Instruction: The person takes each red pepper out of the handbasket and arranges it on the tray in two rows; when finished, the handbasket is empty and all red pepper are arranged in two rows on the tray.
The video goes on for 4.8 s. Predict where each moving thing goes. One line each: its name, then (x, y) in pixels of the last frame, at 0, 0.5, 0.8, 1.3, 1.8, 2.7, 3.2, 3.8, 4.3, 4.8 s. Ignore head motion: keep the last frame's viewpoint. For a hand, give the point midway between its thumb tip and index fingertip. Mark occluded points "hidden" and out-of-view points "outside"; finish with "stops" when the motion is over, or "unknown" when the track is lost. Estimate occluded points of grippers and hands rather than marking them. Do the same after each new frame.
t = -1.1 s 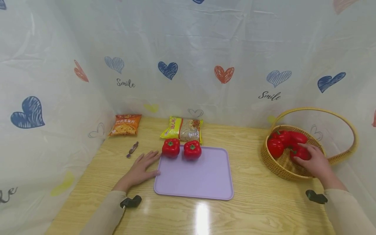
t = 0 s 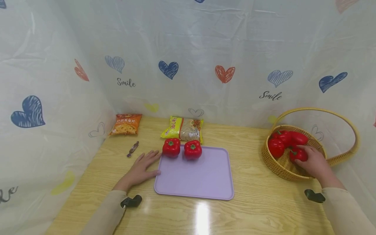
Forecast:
red bell pepper: (298, 155) (298, 155) (297, 155) (295, 154) (294, 154) (293, 152) (288, 152) (284, 150) (279, 149) (268, 151)
right hand: (298, 155) (298, 155) (298, 155) (297, 154) (296, 154) (297, 153) (291, 151) (289, 150) (283, 150) (272, 152)

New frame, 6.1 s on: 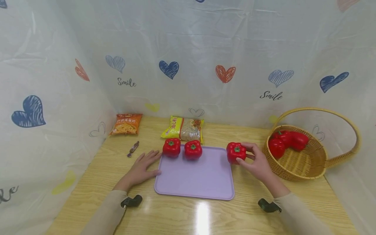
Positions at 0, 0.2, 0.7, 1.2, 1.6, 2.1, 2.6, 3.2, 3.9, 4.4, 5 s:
red bell pepper: (236, 153) (229, 152) (221, 152) (216, 151) stops
right hand: (238, 153) (231, 152) (222, 152) (217, 151) (217, 151) (217, 150) (217, 150) (218, 152) (231, 154) (246, 154) (267, 149)

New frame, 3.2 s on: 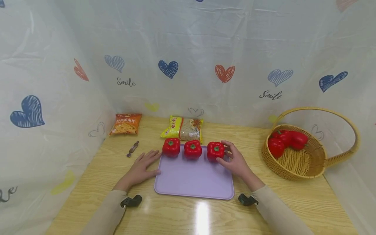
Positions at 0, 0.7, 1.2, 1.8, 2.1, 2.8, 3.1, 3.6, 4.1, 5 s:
right hand: (218, 151) (230, 153) (245, 154) (267, 149) (274, 146) (275, 142) (274, 142) (277, 147) (280, 150) (279, 153)

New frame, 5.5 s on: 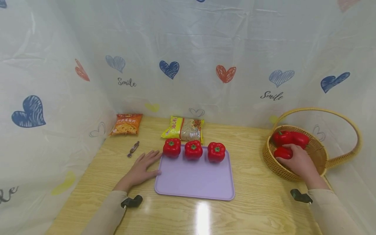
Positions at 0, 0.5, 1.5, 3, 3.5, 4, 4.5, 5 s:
red bell pepper: (284, 153) (285, 154) (286, 154) (282, 148) (275, 148) (265, 151) (255, 153) (244, 157)
right hand: (280, 154) (281, 154) (285, 152) (286, 148) (279, 150) (268, 152) (258, 155) (246, 157)

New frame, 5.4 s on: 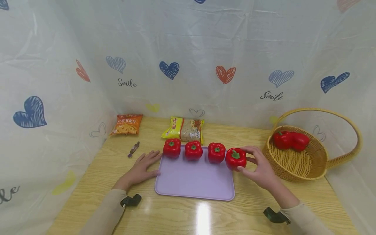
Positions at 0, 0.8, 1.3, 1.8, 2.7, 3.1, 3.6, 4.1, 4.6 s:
red bell pepper: (236, 159) (213, 163) (199, 165) (186, 167) (171, 169) stops
right hand: (238, 160) (215, 164) (200, 167) (187, 168) (171, 170) (169, 170) (169, 170) (172, 172) (180, 171)

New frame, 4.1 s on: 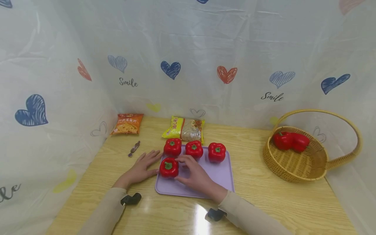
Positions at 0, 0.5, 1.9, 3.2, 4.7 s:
right hand: (173, 171) (180, 171) (218, 167) (267, 150) (289, 134)

